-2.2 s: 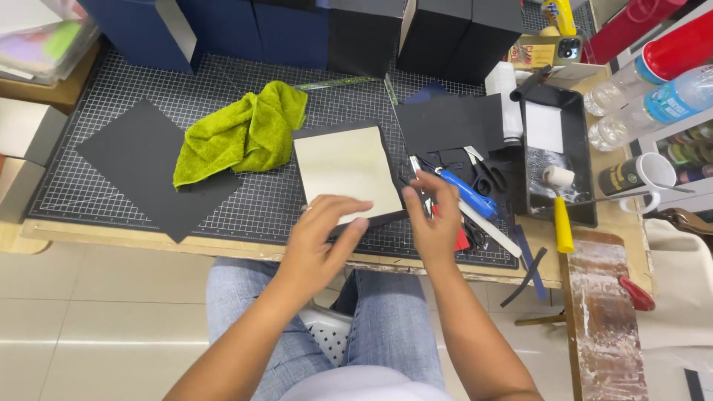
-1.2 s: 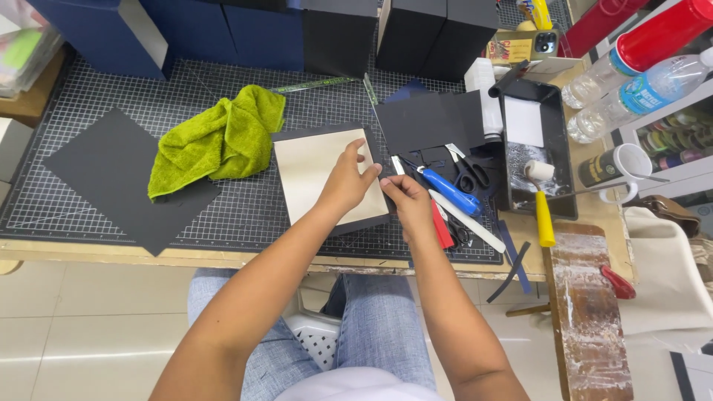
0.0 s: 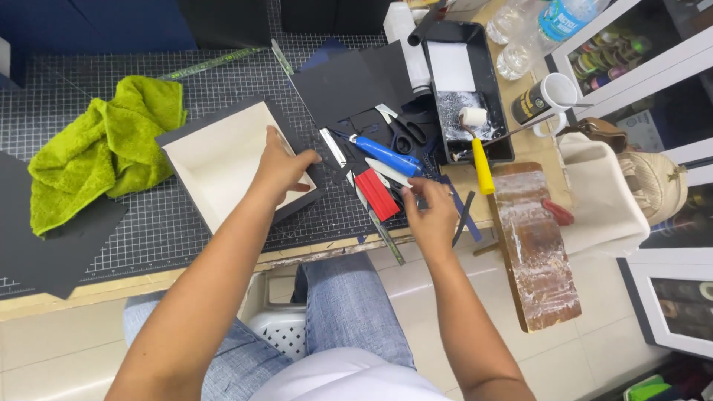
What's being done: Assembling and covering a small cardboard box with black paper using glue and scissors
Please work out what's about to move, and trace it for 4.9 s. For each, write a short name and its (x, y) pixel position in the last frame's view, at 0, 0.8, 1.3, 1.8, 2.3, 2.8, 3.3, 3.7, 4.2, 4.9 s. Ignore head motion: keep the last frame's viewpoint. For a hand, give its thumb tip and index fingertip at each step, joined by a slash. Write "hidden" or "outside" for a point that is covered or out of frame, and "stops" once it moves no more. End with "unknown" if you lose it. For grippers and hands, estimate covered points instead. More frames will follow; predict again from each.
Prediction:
black paper-covered cardboard box: (236, 165) (240, 168) (197, 144) (201, 169) (206, 183) (211, 189) (211, 189) (213, 188) (197, 173) (204, 174)
small black-handled scissors: hidden (402, 195) (403, 202) (404, 194) (324, 243) (306, 246) (305, 247) (307, 247) (294, 254) (217, 289)
left hand: (323, 157)/(270, 128) (315, 151)/(274, 136) (208, 153)/(192, 137) (257, 176)/(253, 169) (270, 185)/(267, 177) (274, 191)/(268, 177) (276, 194)/(269, 178) (276, 193)/(267, 176) (257, 226)/(266, 210) (185, 240)/(172, 219)
right hand: (407, 187)/(411, 183) (407, 196)/(411, 193) (398, 203)/(403, 197) (421, 199)/(424, 189) (328, 259)/(331, 259) (311, 261)/(315, 266) (313, 259)/(317, 269) (315, 259)/(321, 269) (306, 269)/(312, 276) (254, 296)/(261, 301)

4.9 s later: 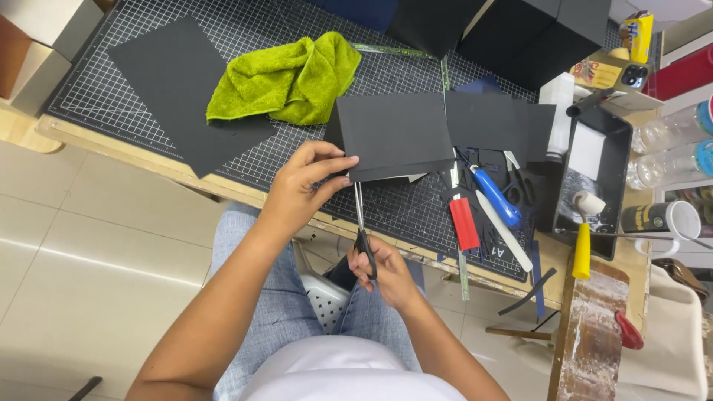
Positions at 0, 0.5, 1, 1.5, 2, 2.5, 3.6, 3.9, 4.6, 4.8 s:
black paper-covered cardboard box: (392, 137) (391, 140) (390, 141) (390, 141) (389, 138) (367, 189) (377, 174) (381, 174) (388, 181) (380, 183)
small black-handled scissors: (362, 232) (358, 227) (358, 228) (357, 229) (509, 232) (500, 234) (512, 232) stops
glue roller with yellow handle: (583, 233) (583, 233) (583, 233) (583, 233) (583, 233) (583, 233) (583, 233) (586, 232) (598, 212) (590, 189)
left hand: (350, 180)/(357, 159) (350, 181)/(356, 161) (349, 183)/(355, 164) (347, 183)/(355, 165) (349, 179)/(335, 129) (389, 129)/(387, 130) (440, 204)/(442, 158) (451, 187)/(447, 153) (436, 145)/(452, 111) (426, 142)/(442, 114)
right hand: (356, 254)/(354, 262) (354, 249)/(354, 261) (353, 248)/(354, 264) (350, 254)/(359, 268) (486, 247)/(497, 258) (497, 254)/(505, 252) (506, 217)/(506, 218) (576, 245)/(597, 239) (601, 220)/(607, 207) (587, 205)/(594, 193)

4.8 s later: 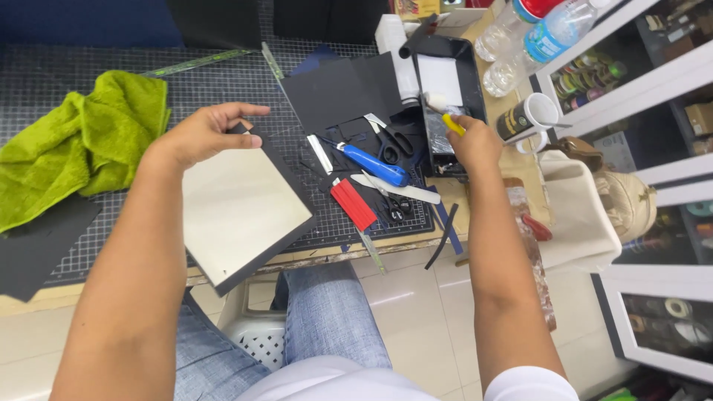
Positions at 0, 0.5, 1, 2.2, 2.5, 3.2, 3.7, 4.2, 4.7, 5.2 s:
black paper-covered cardboard box: (236, 209) (247, 211) (256, 206) (265, 202) (267, 202) (255, 206) (246, 209) stops
glue roller with yellow handle: (449, 120) (440, 148) (299, 188) (278, 151) (277, 149) (293, 176) (327, 210) (349, 217) (349, 215) (357, 222)
left hand: (256, 150)/(262, 113) (246, 139)/(255, 108) (233, 105)/(249, 100) (233, 97)/(243, 98) (233, 97)/(241, 97) (226, 99)/(241, 92) (220, 97)/(237, 81) stops
right hand: (452, 136)/(454, 122) (444, 174)/(448, 148) (320, 211)/(310, 190) (300, 173)/(295, 149) (297, 172)/(291, 148) (314, 202)/(307, 175) (352, 232)/(344, 202) (369, 244)/(362, 213) (372, 242)/(364, 212) (382, 247)/(375, 217)

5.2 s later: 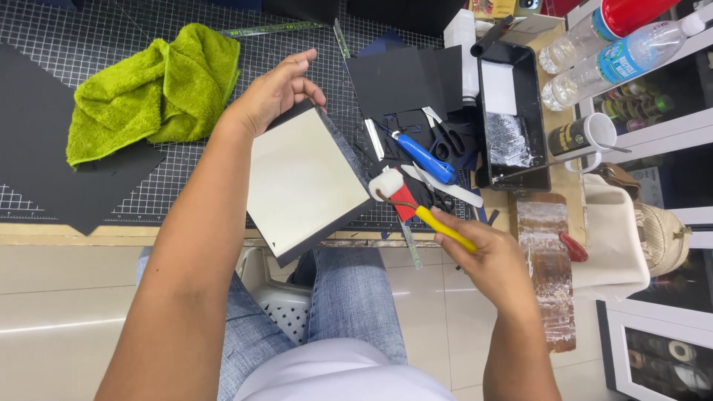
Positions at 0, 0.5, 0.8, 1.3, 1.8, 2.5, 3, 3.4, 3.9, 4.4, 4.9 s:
black paper-covered cardboard box: (305, 182) (305, 181) (306, 181) (306, 181) (306, 180) (305, 180) (297, 184) (278, 145) (270, 143) stops
glue roller with yellow handle: (421, 212) (420, 208) (418, 200) (416, 186) (421, 197) (418, 207) (517, 164) stops
red plastic scraper: (402, 200) (402, 200) (402, 200) (402, 200) (402, 200) (402, 200) (402, 200) (402, 200) (397, 183) (351, 164) (330, 165)
left hand: (305, 63)/(316, 50) (303, 64)/(315, 50) (305, 64)/(316, 49) (305, 65)/(316, 50) (306, 65)/(317, 50) (304, 64)/(316, 50) (324, 190)/(322, 134) (239, 219)/(286, 151) (342, 179)/(311, 113) (327, 179)/(304, 130) (325, 135)/(306, 129)
right hand: (441, 240)/(437, 209) (438, 239)/(436, 208) (433, 229)/(432, 199) (427, 218)/(428, 188) (434, 229)/(434, 198) (436, 236)/(436, 205) (515, 178)/(526, 165) (415, 193)/(420, 189) (395, 194)/(407, 177) (357, 171)/(360, 149) (341, 178)/(337, 148)

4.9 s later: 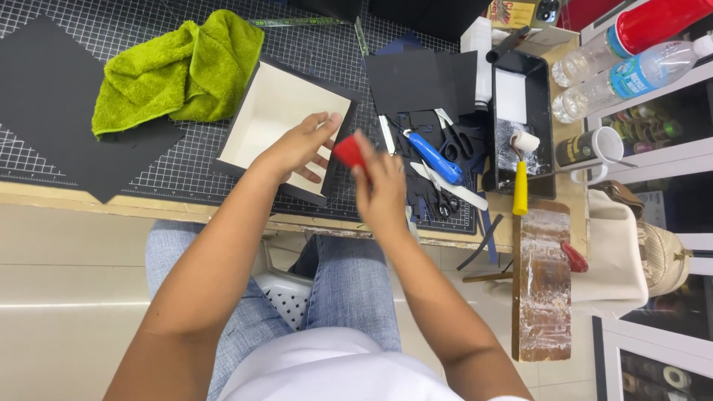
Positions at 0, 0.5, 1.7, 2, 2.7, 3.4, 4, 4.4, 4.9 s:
black paper-covered cardboard box: (287, 130) (300, 140) (293, 129) stops
red plastic scraper: (349, 151) (415, 182) (413, 197) stops
left hand: (345, 124)/(325, 120) (319, 192)/(339, 143) (319, 174)/(317, 168) (317, 173)/(316, 168) (322, 175)/(310, 178) (300, 174)/(291, 178) (277, 173)/(271, 167) (266, 173)/(256, 175) (259, 175)/(246, 163)
right hand: (356, 168)/(355, 138) (411, 191)/(427, 163) (348, 175)/(333, 173) (347, 171)/(333, 170) (337, 178)/(322, 169) (313, 173)/(295, 171) (294, 172)/(278, 168) (282, 171)/(265, 168) (340, 175)/(326, 167)

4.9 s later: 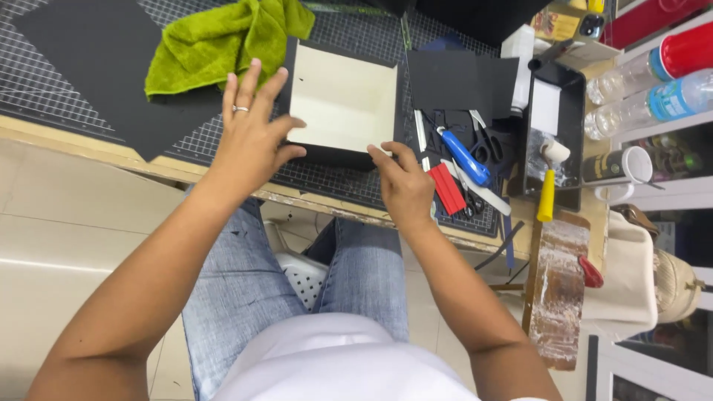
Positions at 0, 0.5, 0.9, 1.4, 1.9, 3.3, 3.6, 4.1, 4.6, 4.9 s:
black paper-covered cardboard box: (342, 105) (344, 106) (341, 104) (345, 107) (336, 113) (328, 92) (342, 116) stops
white bone folder: (478, 188) (478, 188) (478, 188) (474, 185) (486, 192) (434, 154) (388, 182) (360, 201) (381, 183) (385, 177)
left hand: (305, 149)/(296, 136) (307, 151)/(291, 141) (314, 160)/(293, 145) (345, 75)/(353, 26) (315, 74)/(301, 64) (318, 51)/(310, 24) (375, 143)/(387, 79) (388, 156)/(389, 78) stops
right hand: (381, 159)/(370, 149) (382, 160)/(371, 136) (456, 167)/(464, 163) (493, 201)/(499, 191) (503, 219)/(508, 221) (433, 190)/(435, 177) (400, 209)/(402, 186) (379, 224)/(376, 199) (385, 212)/(384, 189) (385, 210)/(385, 184)

